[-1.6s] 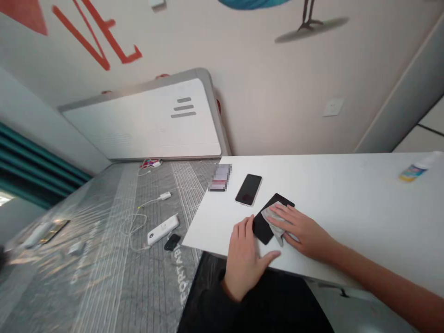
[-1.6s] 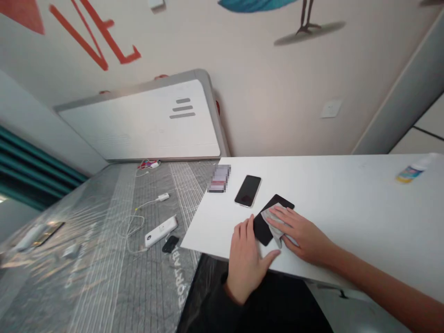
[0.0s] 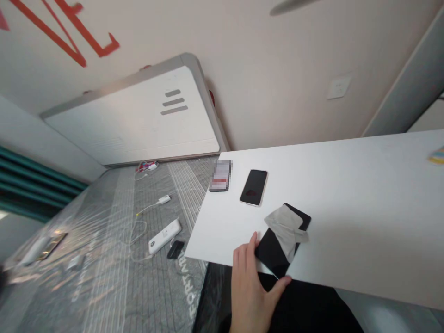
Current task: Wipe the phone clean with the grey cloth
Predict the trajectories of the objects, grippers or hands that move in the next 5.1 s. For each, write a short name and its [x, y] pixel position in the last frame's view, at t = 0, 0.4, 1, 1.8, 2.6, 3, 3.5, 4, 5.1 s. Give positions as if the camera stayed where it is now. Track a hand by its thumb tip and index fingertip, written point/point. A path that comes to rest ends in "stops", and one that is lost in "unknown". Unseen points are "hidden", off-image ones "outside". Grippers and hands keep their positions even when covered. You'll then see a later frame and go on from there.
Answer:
white-backed smartphone: [283, 240] [281, 225] [278, 236] stops
grey cloth: [286, 229] [286, 229] [277, 241] [280, 248] [286, 227] [286, 230] [283, 231] [284, 247] [284, 236]
left hand: [277, 275]/[253, 235] [273, 266]/[255, 238] [277, 270]/[250, 242] [280, 271]/[251, 240] [268, 278]/[264, 266] [282, 282]/[262, 261] [281, 270]/[255, 253] [282, 271]/[255, 253] [286, 275]/[250, 248]

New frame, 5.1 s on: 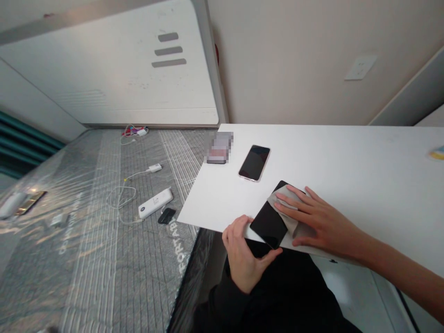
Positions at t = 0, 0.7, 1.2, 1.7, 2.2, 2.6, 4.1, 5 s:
white-backed smartphone: [276, 215] [276, 216] [278, 214] [270, 219] [272, 219] [275, 217] [276, 225] hidden
grey cloth: [289, 209] [285, 209] [284, 209] [284, 209] [285, 205] [289, 205] [291, 212] [261, 223]
left hand: [278, 245]/[246, 219] [263, 243]/[252, 212] [267, 229]/[258, 209] [259, 238]/[248, 214] [272, 243]/[248, 221] [274, 249]/[246, 217] [265, 238]/[250, 227] unknown
right hand: [289, 239]/[275, 204] [293, 226]/[273, 212] [294, 225]/[271, 214] [297, 223]/[274, 210] [298, 220]/[276, 210] [300, 220]/[281, 209] [275, 239]/[269, 211] [268, 241]/[257, 222]

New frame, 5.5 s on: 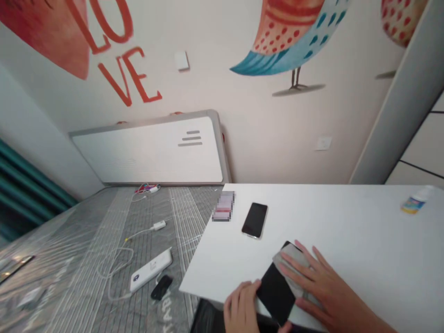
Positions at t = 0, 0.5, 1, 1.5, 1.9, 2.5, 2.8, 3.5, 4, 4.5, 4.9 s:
white-backed smartphone: hidden [286, 276] [274, 270] [270, 270] [275, 273] [287, 284] [288, 280] [286, 280] [289, 283] stops
grey cloth: [297, 272] [305, 248] [292, 234] [268, 254] [311, 244] [284, 275] [283, 283] [290, 270] [286, 300] [279, 293] [293, 284]
right hand: [295, 300]/[278, 269] [315, 258]/[295, 243] [305, 258]/[277, 245] [279, 255]/[260, 252] [329, 248]/[303, 235] [309, 292]/[276, 272] [309, 297]/[277, 276] [298, 313]/[278, 269] outside/[285, 278] outside/[276, 275] outside/[279, 279]

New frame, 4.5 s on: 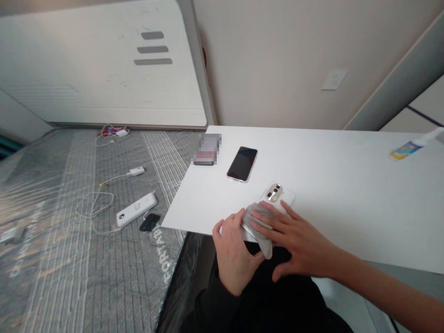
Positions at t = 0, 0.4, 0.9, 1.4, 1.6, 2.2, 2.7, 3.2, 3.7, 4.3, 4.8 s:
grey cloth: [259, 224] [273, 217] [270, 227] [275, 205] [267, 215] [273, 193] [279, 193] [274, 198] [278, 193] [276, 201] [290, 199]
right hand: [276, 263]/[258, 211] [279, 263]/[261, 214] [296, 273]/[271, 223] [281, 246]/[267, 203] [279, 254]/[263, 205] [272, 244]/[260, 200] [281, 236]/[271, 198] [280, 243]/[267, 201] [279, 229]/[270, 196] [279, 227]/[270, 198] [288, 223]/[281, 200]

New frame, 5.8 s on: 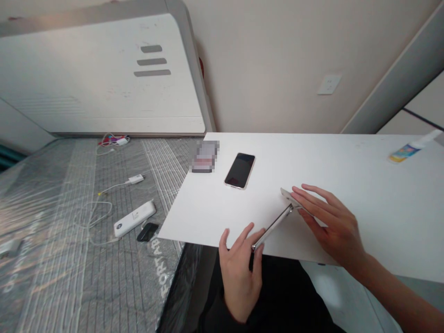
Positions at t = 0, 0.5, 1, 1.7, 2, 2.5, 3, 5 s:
white-backed smartphone: [272, 228] [276, 225] [277, 221] [274, 219] [273, 221] [272, 221] [271, 249] [275, 227]
grey cloth: [293, 200] [274, 219] [290, 196] [264, 232] [283, 204] [276, 218] [302, 227] [299, 219]
left hand: [257, 246]/[263, 234] [258, 245]/[265, 235] [258, 245]/[266, 233] [258, 244]/[263, 235] [260, 244]/[265, 235] [259, 244]/[264, 236] [269, 250]/[275, 239] [282, 230]/[288, 211]
right hand: [301, 211]/[293, 195] [289, 227]/[273, 215] [296, 213]/[280, 198] [292, 233]/[262, 216] [293, 229]/[268, 207] [290, 229]/[263, 211] [299, 222]/[282, 215] [310, 251]/[280, 224]

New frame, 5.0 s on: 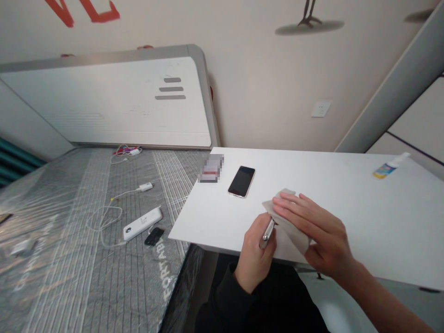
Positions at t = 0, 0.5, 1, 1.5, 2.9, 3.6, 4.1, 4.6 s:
white-backed smartphone: [271, 228] [274, 228] [262, 237] [274, 233] hidden hidden [269, 221] [268, 231]
grey cloth: [287, 218] [307, 214] [274, 216] [293, 204] [293, 189] [286, 196] [284, 204] [285, 212]
left hand: [276, 231]/[281, 216] [276, 232]/[280, 211] [277, 232]/[283, 225] [278, 238]/[283, 221] unknown
right hand: [296, 244]/[272, 221] [305, 217]/[295, 203] [278, 242]/[272, 233] [298, 215]/[286, 217] [290, 192]/[283, 193] [285, 197]/[277, 192] [286, 194]/[278, 186] [280, 218]/[267, 209]

